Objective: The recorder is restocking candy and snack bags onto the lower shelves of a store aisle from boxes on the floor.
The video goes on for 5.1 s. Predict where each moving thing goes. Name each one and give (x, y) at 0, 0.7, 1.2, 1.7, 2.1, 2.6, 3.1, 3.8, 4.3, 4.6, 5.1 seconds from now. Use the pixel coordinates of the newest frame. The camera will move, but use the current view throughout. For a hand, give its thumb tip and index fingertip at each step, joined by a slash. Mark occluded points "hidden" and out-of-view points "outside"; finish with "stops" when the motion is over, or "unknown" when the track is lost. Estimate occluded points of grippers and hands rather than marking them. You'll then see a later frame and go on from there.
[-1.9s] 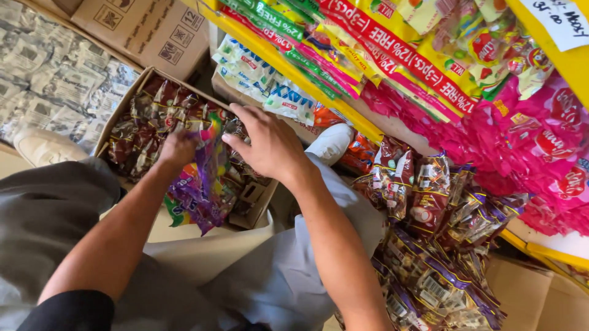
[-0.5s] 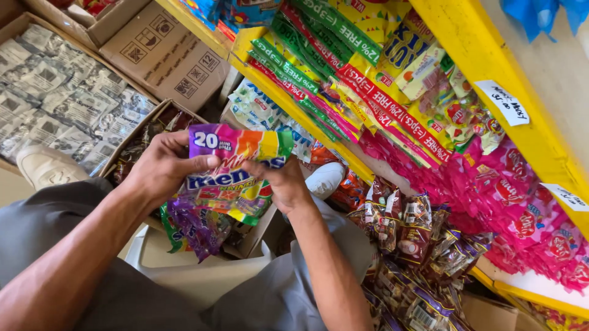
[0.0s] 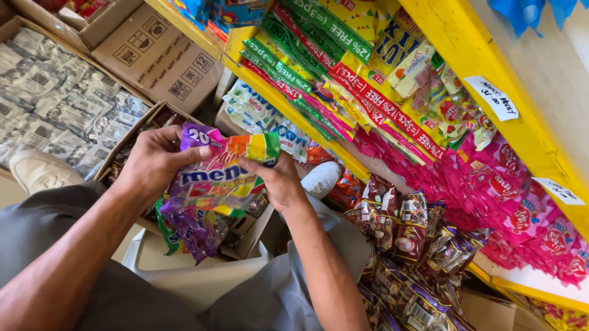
rainbow Mini Mentos bag: (224, 170) (244, 151) (230, 140) (213, 189) (232, 171) (234, 164) (245, 157) (285, 165) outside outside outside
left hand: (207, 151)/(211, 145) (221, 183)/(218, 172) (192, 137)/(200, 127) (205, 183)/(217, 175) (184, 134)/(220, 144) (213, 153)/(223, 155) (221, 174)/(232, 153) (256, 171)/(263, 150) outside outside outside
right hand: (240, 163)/(239, 144) (279, 140)/(278, 127) (281, 139)/(272, 127) (233, 169)/(253, 136) (255, 154)/(247, 143) (254, 157)/(254, 137) (280, 140)/(273, 131) (314, 168)/(316, 144) outside outside outside

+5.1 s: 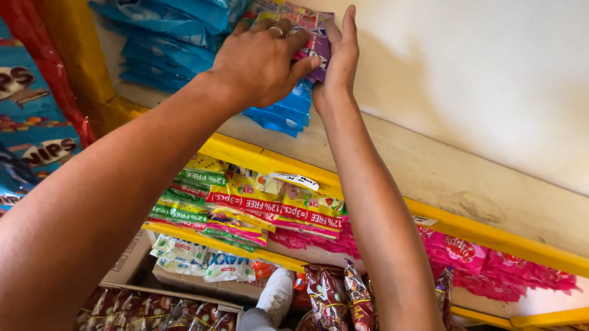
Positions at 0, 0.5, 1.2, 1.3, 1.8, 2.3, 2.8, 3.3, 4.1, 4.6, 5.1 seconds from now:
rainbow Mini Mentos bag: outside outside outside outside outside (98, 306) (90, 329) (101, 301) outside outside outside
left hand: (311, 61)/(300, 34) (248, 135)/(233, 105) (166, 329)/outside outside outside (121, 304)/(128, 286) (100, 307)/(116, 305) (101, 326)/(112, 312) outside (76, 320)/(102, 315) (102, 321)/(115, 321)
right hand: (355, 11)/(312, 12) (314, 73)/(319, 54) outside outside outside (154, 287)/(170, 264) (131, 310)/(133, 295) (161, 278)/(161, 262) outside (133, 316)/(133, 300) (135, 309)/(136, 298)

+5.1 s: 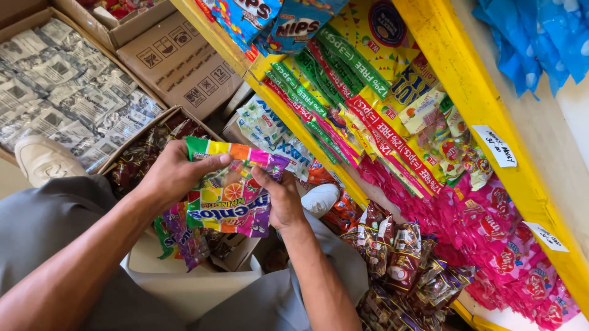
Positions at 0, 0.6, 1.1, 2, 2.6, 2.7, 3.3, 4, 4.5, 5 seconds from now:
rainbow Mini Mentos bag: (234, 188) (248, 179) (242, 176) (239, 170) (237, 169) (238, 169) (243, 168) stops
left hand: (227, 159)/(228, 164) (236, 173)/(243, 168) (228, 166)/(233, 167) (225, 157)/(233, 160) (228, 160)/(236, 155) (227, 159)/(235, 155) (233, 177)/(241, 149) (233, 182)/(239, 154) (231, 184)/(234, 178) (232, 185)/(237, 177)
right hand: (257, 169)/(253, 157) (277, 158)/(274, 145) (267, 169)/(267, 150) (261, 173)/(263, 152) (250, 177)/(257, 151) (250, 176)/(257, 152) (263, 167)/(268, 148) (273, 159)/(273, 147) (272, 160)/(272, 149) (279, 157)/(277, 148)

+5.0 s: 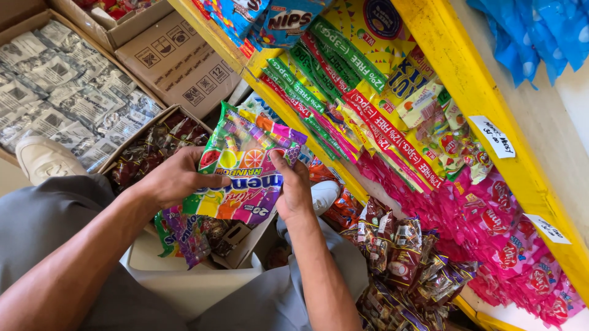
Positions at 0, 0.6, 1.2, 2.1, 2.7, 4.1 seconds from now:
rainbow Mini Mentos bag: (244, 167) (244, 168) (251, 163) (248, 165) (249, 165) (313, 183)
left hand: (229, 183)/(235, 174) (229, 185)/(234, 175) (228, 169)/(237, 158) (220, 149)/(234, 154) (217, 146)/(232, 156) (287, 180)/(283, 141)
right hand: (276, 154)/(274, 145) (273, 155)/(274, 146) (287, 153)/(287, 145) (285, 154)/(283, 144) (285, 153)/(282, 144) (353, 186)/(355, 159)

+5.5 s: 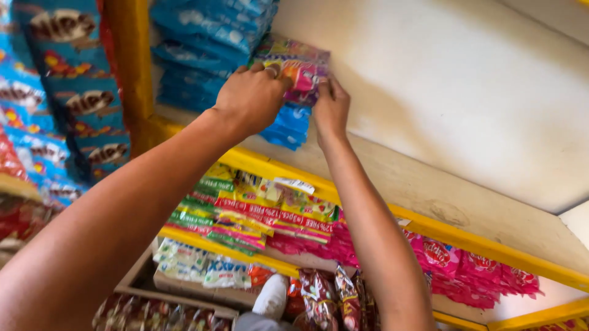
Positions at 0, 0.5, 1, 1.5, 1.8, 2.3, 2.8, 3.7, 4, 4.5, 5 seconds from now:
rainbow Mini Mentos bag: outside outside outside outside outside (155, 286) outside outside outside outside (145, 330)
left hand: (275, 99)/(284, 87) (210, 212)/(208, 199) outside outside outside (143, 304)/(136, 304) (113, 321)/(123, 307) outside outside outside outside/(164, 330)
right hand: (322, 78)/(323, 70) (220, 213)/(221, 198) outside outside outside (197, 267)/(181, 269) (158, 303)/(157, 272) (162, 316)/(164, 306) (155, 330)/(157, 303) (163, 324)/(166, 299) (184, 294)/(186, 277)

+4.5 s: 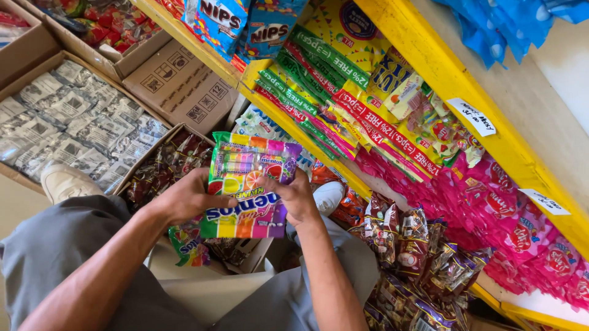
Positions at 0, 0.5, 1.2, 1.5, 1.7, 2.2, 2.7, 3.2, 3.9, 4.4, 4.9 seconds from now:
rainbow Mini Mentos bag: (248, 187) (261, 178) (253, 180) (263, 171) (267, 172) (267, 174) (241, 187) (248, 183) (252, 182) (567, 140) outside
left hand: (236, 204)/(242, 186) (240, 197)/(249, 186) (234, 204)/(238, 188) (237, 199)/(242, 187) (239, 200)/(242, 191) (239, 202)/(237, 189) (226, 159)/(235, 165) (229, 162)/(241, 165) (225, 160)/(231, 153) (379, 176)/(431, 70) outside
right hand: (260, 181)/(262, 161) (282, 165)/(283, 150) (266, 181)/(269, 162) (278, 169)/(281, 156) (281, 167)/(282, 156) (280, 171)/(279, 159) (267, 166)/(263, 155) (281, 158)/(269, 157) (265, 175)/(262, 166) (466, 112)/(447, 106) outside

